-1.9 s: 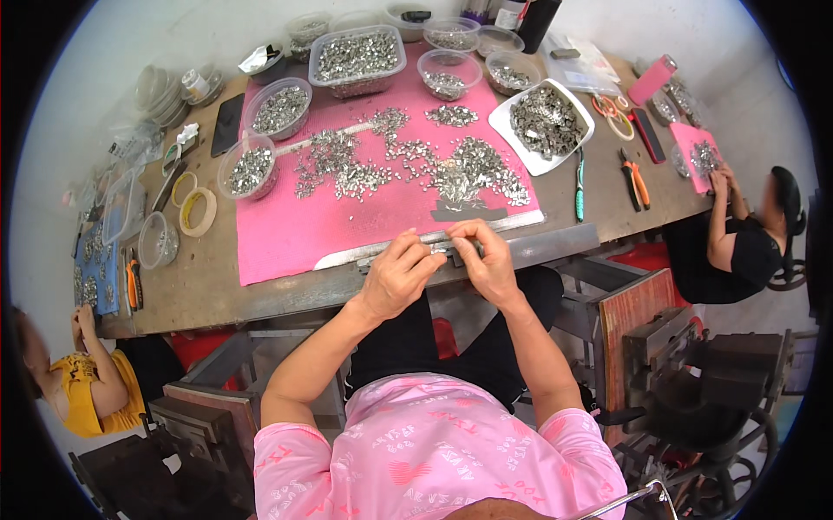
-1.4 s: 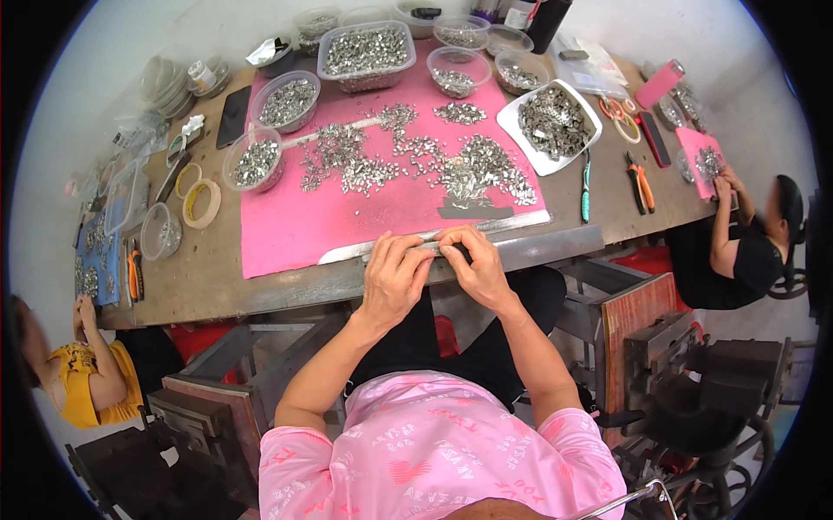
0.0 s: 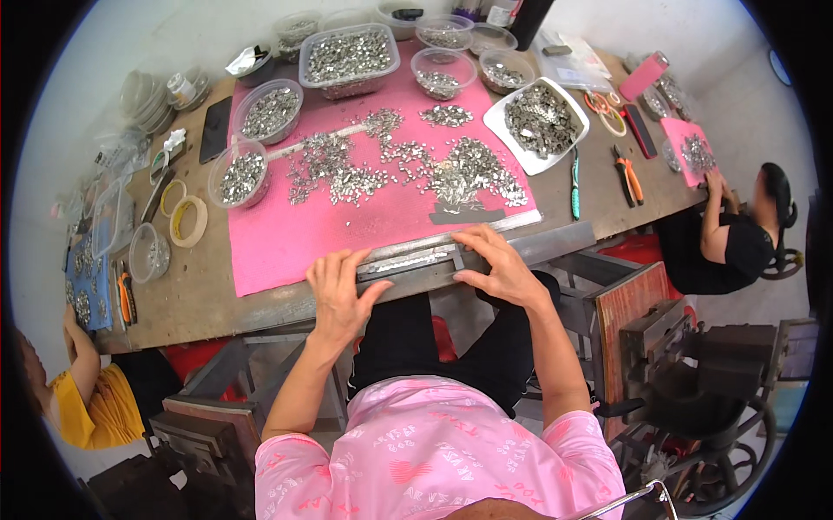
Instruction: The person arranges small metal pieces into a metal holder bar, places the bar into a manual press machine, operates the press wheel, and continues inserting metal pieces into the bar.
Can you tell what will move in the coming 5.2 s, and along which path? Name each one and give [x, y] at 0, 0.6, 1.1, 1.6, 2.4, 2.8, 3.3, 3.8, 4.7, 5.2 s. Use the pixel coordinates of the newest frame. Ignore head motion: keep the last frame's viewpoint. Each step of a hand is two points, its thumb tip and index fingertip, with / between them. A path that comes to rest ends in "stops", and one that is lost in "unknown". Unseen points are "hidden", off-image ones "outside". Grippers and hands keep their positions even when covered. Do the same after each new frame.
hinged metal holder bar: [409, 264] [604, 297] [644, 343] [649, 344] [652, 343] [652, 342] [652, 338] [650, 362] [443, 253] [443, 248]
large dark iron press wheel: [696, 458] [696, 458] [696, 458] [706, 469] [712, 466] [705, 468] [708, 462] [707, 452] stops
left hand: [385, 283]/[365, 250] [589, 282]/[602, 264] [660, 325]/[669, 321] [636, 372]/[658, 330] [637, 370]/[662, 330] [639, 371]/[664, 333] [673, 319]/[686, 305] [641, 360]/[654, 354] [418, 272]/[416, 251] [429, 262]/[428, 242]
right hand: [461, 274]/[456, 242] [615, 344]/[635, 325] [627, 355]/[639, 367] [660, 488]/[661, 495] [678, 496]/[681, 503] unknown

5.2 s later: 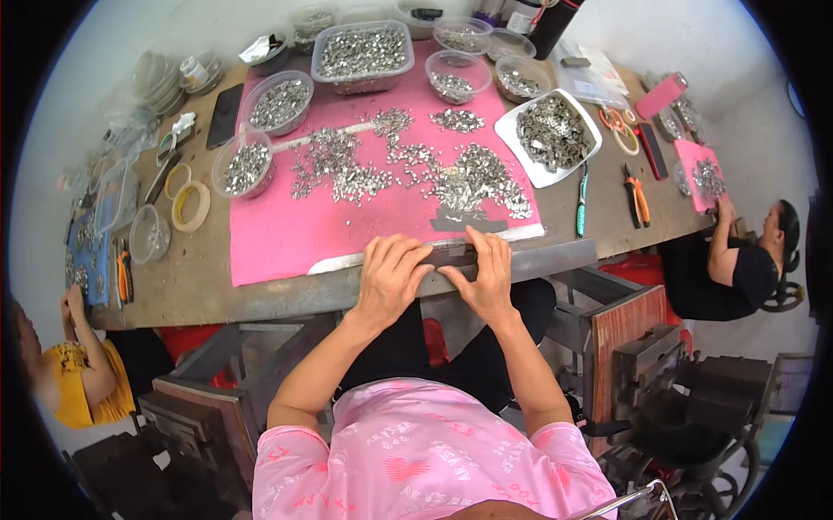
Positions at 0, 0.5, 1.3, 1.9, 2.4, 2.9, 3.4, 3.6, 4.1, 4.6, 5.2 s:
hinged metal holder bar: [440, 255] [390, 267] [395, 266] [413, 263] [435, 268] stops
left hand: [425, 267]/[426, 247] [310, 292]/[307, 276] [403, 273]/[382, 235] [405, 278]/[391, 246] [486, 203]/[487, 198] [485, 205]/[482, 199] [431, 226]/[425, 223] [426, 227]/[421, 224] [423, 226]/[422, 224] [423, 226]/[421, 224] [425, 242]/[425, 238]
right hand: [444, 268]/[469, 227] [444, 266]/[462, 239] [460, 253]/[452, 240] [503, 220]/[500, 197] [510, 221]/[509, 214] [497, 211]/[497, 205] [503, 213]/[506, 210] [501, 217]/[505, 216] [505, 218]/[508, 216] [498, 216]/[500, 213] [484, 231]/[488, 229]

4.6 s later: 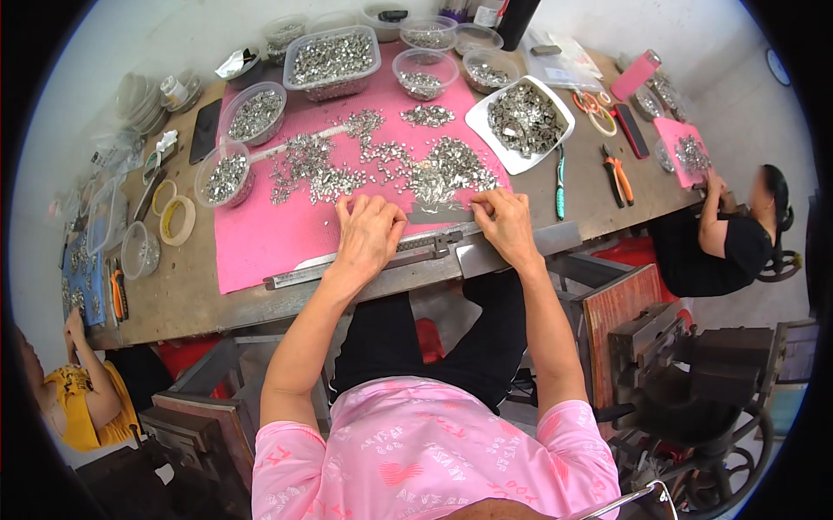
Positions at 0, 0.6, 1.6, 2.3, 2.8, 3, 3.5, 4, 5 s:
hinged metal holder bar: [396, 255] [396, 255] [412, 251] [401, 254] [399, 254] [371, 258] [363, 262] stops
left hand: [401, 221]/[399, 219] [404, 237]/[403, 233] [427, 240]/[420, 228] [392, 248]/[393, 242] [393, 247]/[394, 243] [357, 244]/[342, 218] [357, 221]/[338, 190] [355, 238]/[346, 207] [350, 221]/[347, 217]
right hand: [476, 206]/[478, 203] [463, 221]/[466, 218] [458, 236]/[456, 228] [477, 209]/[479, 206] [437, 240]/[439, 237] [441, 241]/[440, 232] [435, 228]/[429, 220] [377, 233]/[362, 217] [368, 218]/[372, 215]

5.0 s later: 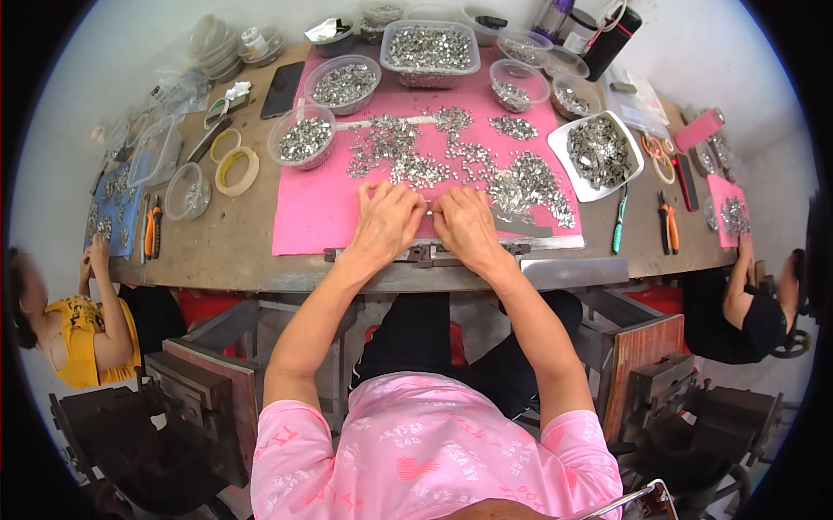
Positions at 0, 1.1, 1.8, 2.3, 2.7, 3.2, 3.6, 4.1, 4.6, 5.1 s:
hinged metal holder bar: [424, 255] [424, 255] [443, 254] [426, 254] stops
left hand: [421, 211]/[419, 207] [419, 201]/[419, 195] [443, 251]/[443, 245] [413, 204]/[414, 199] [417, 191]/[417, 187] [423, 236]/[422, 232] [449, 249]/[448, 246] [450, 247]/[450, 242] [394, 191]/[390, 190] [395, 195]/[393, 192]
right hand: [438, 213]/[442, 211] [431, 209]/[433, 205] [463, 250]/[465, 245] [451, 221]/[451, 216] [431, 202]/[434, 197] [436, 207]/[438, 204] [436, 209]/[438, 204] [449, 210]/[453, 206] [472, 243]/[474, 239] [462, 229]/[463, 226]

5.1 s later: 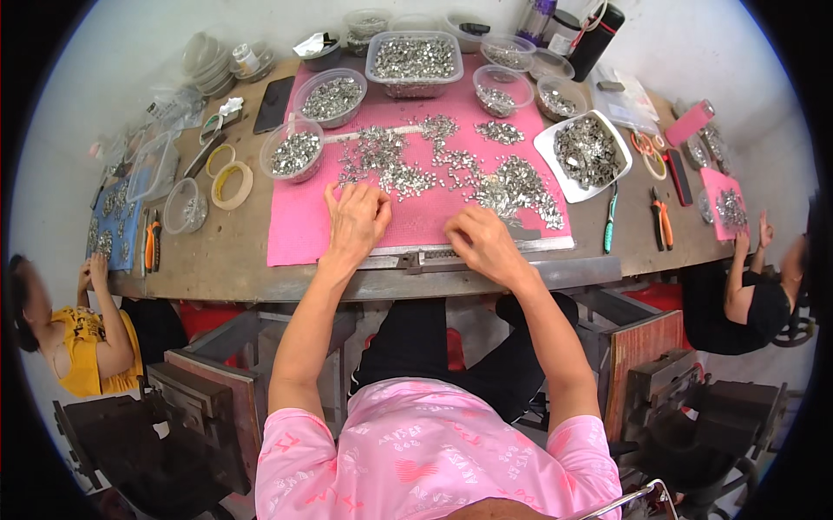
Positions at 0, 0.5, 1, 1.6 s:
hinged metal holder bar: [416, 261] [416, 261] [416, 261] [447, 260]
left hand: [386, 203]/[384, 201] [388, 204]/[387, 201] [426, 232]/[427, 230] [444, 250]/[447, 239]
right hand: [451, 235]/[453, 232] [420, 193]/[429, 191] [472, 239]/[474, 238] [471, 260]/[472, 254]

